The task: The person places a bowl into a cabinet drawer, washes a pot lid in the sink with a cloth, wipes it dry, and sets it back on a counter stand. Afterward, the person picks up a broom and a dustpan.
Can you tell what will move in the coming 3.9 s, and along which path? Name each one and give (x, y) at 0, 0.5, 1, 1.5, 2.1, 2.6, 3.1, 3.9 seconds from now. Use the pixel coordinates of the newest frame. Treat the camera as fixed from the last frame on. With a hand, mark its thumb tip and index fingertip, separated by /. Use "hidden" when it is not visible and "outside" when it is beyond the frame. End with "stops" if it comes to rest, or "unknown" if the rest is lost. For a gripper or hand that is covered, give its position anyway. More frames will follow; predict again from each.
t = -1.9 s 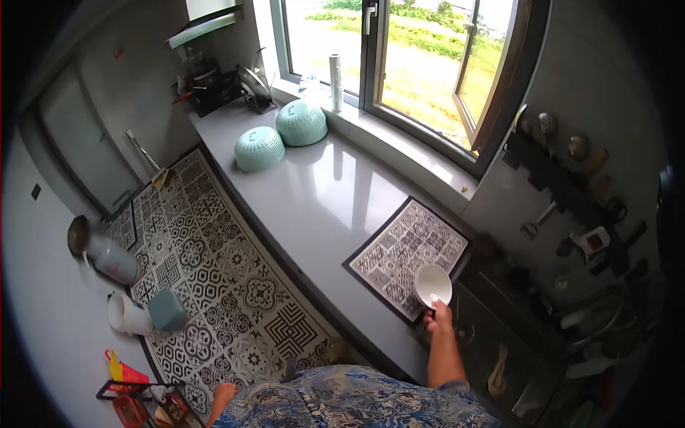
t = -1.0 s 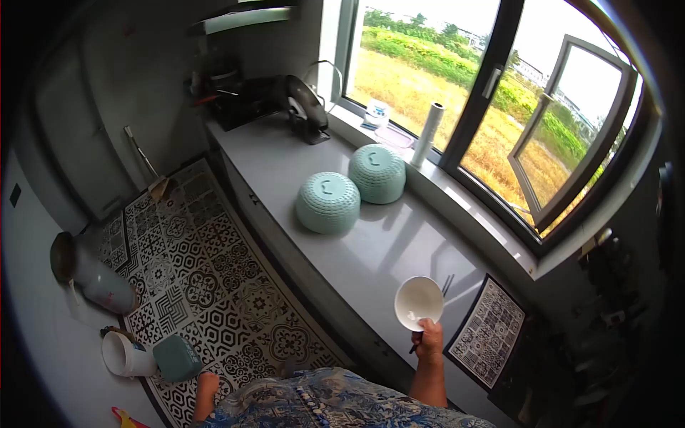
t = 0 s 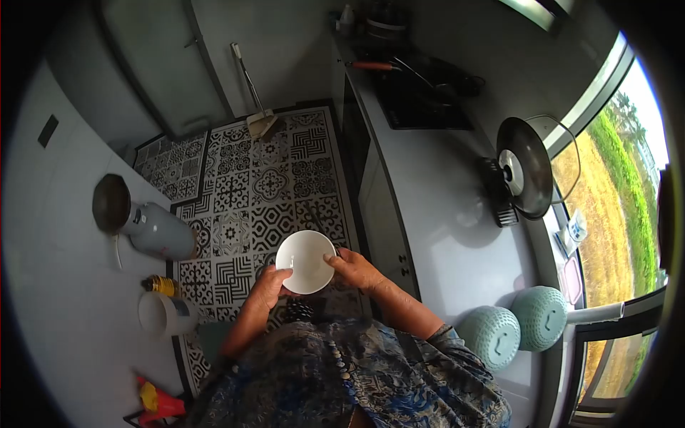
white ceramic bowl: (306, 262) (229, 140) (223, 114) (237, 92) (248, 86) (259, 81) (263, 82) (266, 82)
pair of black chopsticks: (396, 281) (353, 181) (322, 138) (319, 117) (349, 134) (353, 129) (331, 125) (328, 98)
black dish drawer: (354, 134) (354, 134) (354, 134) (354, 134) (354, 134) (354, 135) (340, 130) (328, 134)
left hand: (291, 270)/(298, 266) (224, 152)/(231, 156) (217, 123)/(223, 124) (230, 96)/(233, 99) (242, 85)/(243, 90) (255, 80)/(255, 86) (258, 81)/(258, 87) (261, 79)/(262, 85)
right hand: (332, 259)/(333, 259) (355, 178)/(346, 183) (325, 131)/(320, 131) (326, 115)/(324, 112) (352, 133)/(354, 132) (359, 130)/(359, 126) (338, 126)/(340, 123) (330, 97)/(327, 96)

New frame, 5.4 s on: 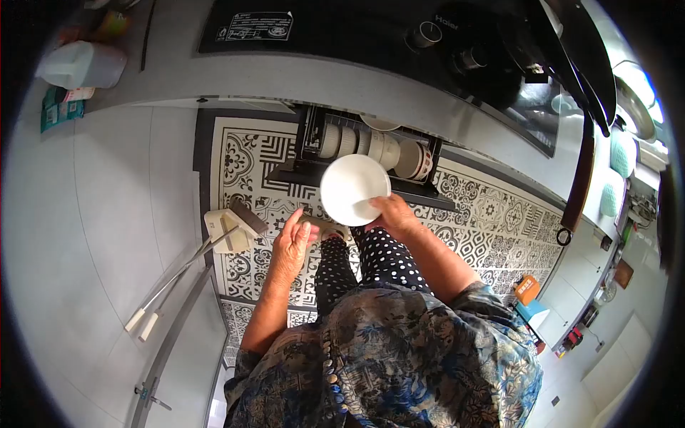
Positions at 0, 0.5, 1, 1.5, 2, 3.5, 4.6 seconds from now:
white ceramic bowl: (355, 189) (426, 169) (414, 160) (408, 153) (406, 156) hidden hidden
black dish drawer: (364, 164) (364, 164) (364, 164) (364, 164) (364, 164) (376, 129) (398, 127)
left hand: (304, 223)/(302, 215) (275, 249)/(274, 243) (272, 256)/(272, 251) (269, 259)/(269, 253) (265, 260)/(263, 254) (262, 308)/(263, 302) (236, 273)/(231, 275)
right hand: (374, 199)/(366, 199) (431, 176)/(434, 171) (413, 163)/(434, 159) (390, 155)/(420, 151) (391, 153)/(413, 155) (388, 140)/(385, 137) (422, 298)/(418, 298)

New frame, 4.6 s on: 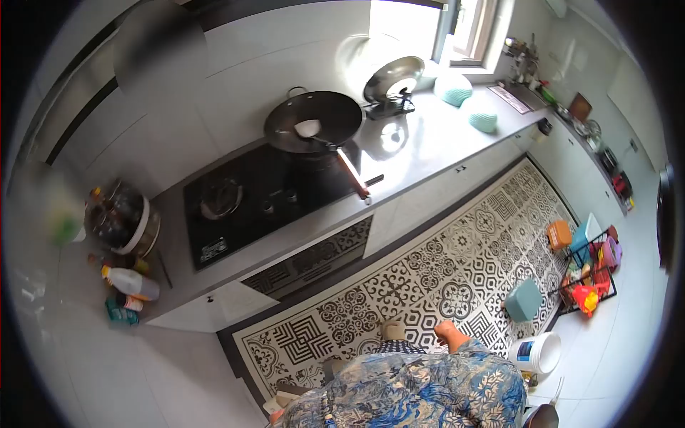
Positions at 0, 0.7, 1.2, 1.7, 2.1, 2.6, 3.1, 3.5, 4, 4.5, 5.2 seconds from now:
steel pot lid with glass center: (394, 81) (394, 81) (394, 81) (397, 78) (394, 80) (380, 87) (367, 94) (381, 92) (380, 87) (398, 93) (451, 98)
left hand: (285, 401)/(283, 405) (397, 286)/(393, 285) (430, 140)/(422, 144) (410, 50)/(402, 61) (406, 44)/(397, 55) (385, 53)/(380, 58) (362, 66)/(359, 68) (378, 63)/(376, 65) (387, 56)/(381, 57) (413, 65)/(414, 64) (451, 70)/(450, 73)
right hand: (435, 330)/(434, 334) (514, 323)/(511, 326) (505, 273)/(503, 277) (506, 207)/(503, 209) (510, 176)/(508, 178) (505, 170)/(503, 173) (501, 173)/(499, 176) (501, 178)/(499, 181) (502, 186)/(500, 190) (499, 196)/(498, 200) (516, 207)/(514, 213)

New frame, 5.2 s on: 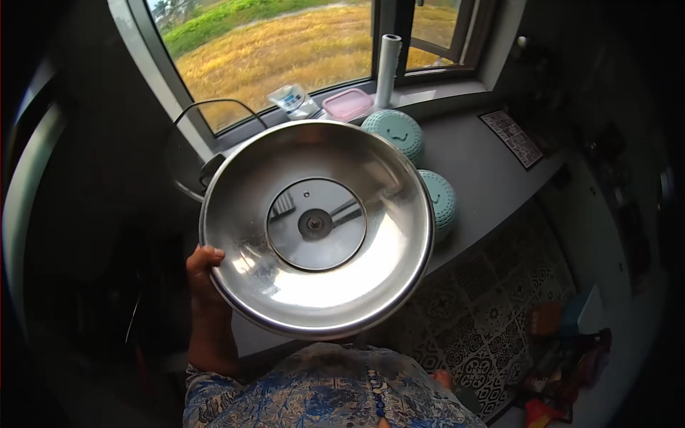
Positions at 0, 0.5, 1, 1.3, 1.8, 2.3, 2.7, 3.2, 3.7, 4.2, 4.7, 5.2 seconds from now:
steel pot lid with glass center: (316, 226) (559, 258) (587, 236) (593, 225) (606, 224) (601, 174) (585, 138) (581, 134) (568, 130) (564, 129) (559, 132) (564, 128)
left hand: (216, 252)/(237, 239) (513, 248)/(515, 235) (568, 232)/(566, 219) (588, 218)/(586, 209) (601, 207)/(597, 208) (590, 177)/(588, 175) (580, 148)/(576, 145) (584, 152)/(582, 150) (572, 150)/(572, 150) (571, 145)/(570, 145) stops
right hand: (440, 365)/(437, 366) (491, 368)/(484, 368) (589, 284)/(579, 275) (587, 273)/(584, 269) (604, 265)/(602, 261) (612, 202)/(607, 199) (601, 214)/(600, 212) (595, 166)/(594, 165) (584, 148)/(583, 148) (594, 155)/(589, 160) (585, 149)/(581, 152) (570, 130)/(566, 129)

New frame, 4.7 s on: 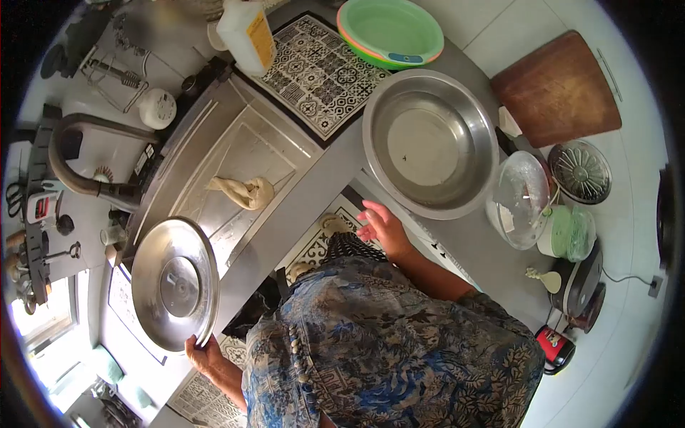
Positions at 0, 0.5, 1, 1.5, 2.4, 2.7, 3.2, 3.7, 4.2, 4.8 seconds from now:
steel pot lid with glass center: (177, 285) (167, 301) (164, 282) (170, 260) (186, 238) (189, 222) (196, 210) (190, 214) (201, 216) (174, 243)
beige dishcloth: (244, 192) (244, 192) (236, 192) (203, 188) (198, 181) (197, 179) (181, 248) (211, 159) (160, 252) (220, 199)
left hand: (191, 336)/(189, 332) (187, 342)/(183, 334) (180, 326)/(175, 314) (181, 303)/(181, 294) (193, 284)/(196, 275) (197, 264)/(200, 255) (203, 248)/(205, 240) (201, 252)/(203, 244) (207, 254)/(209, 245) (194, 268)/(194, 262)
right hand: (370, 210)/(365, 202) (248, 202)/(249, 185) (255, 203)/(248, 185) (196, 186)/(204, 182) (159, 176)/(165, 179) (178, 178)/(179, 171) (189, 245)/(186, 239) (201, 187)/(195, 182) (175, 247)/(160, 249) (212, 190)/(217, 176)

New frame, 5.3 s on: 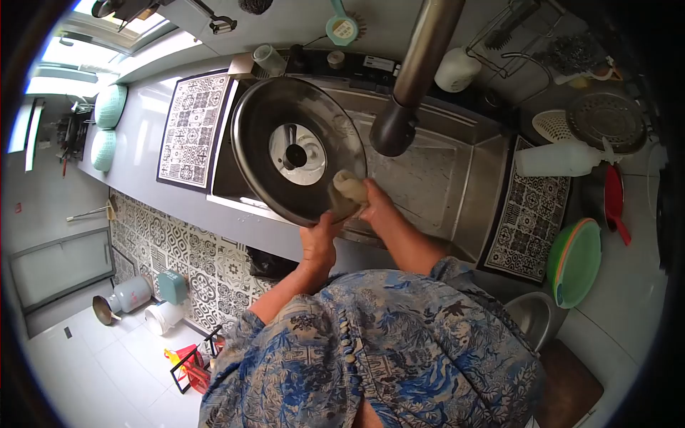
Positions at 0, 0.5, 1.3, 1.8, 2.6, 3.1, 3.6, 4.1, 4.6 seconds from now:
steel pot lid with glass center: (298, 153) (304, 164) (292, 150) (303, 164) (325, 167) (338, 175) (325, 173) (353, 182) (330, 176)
beige dishcloth: (348, 189) (363, 138) (329, 201) (367, 171) (307, 199) (361, 135) (359, 198) (315, 152) (382, 165)
left hand: (325, 211)/(321, 200) (247, 203)/(263, 191) (310, 209)/(310, 201) (256, 203)/(273, 194) (309, 213)/(312, 205) (318, 222)/(321, 209) (306, 223)/(309, 211) (322, 223)/(327, 216) (308, 225)/(313, 212)
right hand: (363, 174)/(350, 178) (370, 123)/(360, 121) (345, 193)/(335, 194) (377, 162)/(375, 152) (322, 217)/(314, 196) (357, 159)/(354, 142) (375, 207)/(362, 197) (310, 178)/(311, 160) (391, 190)/(383, 177)

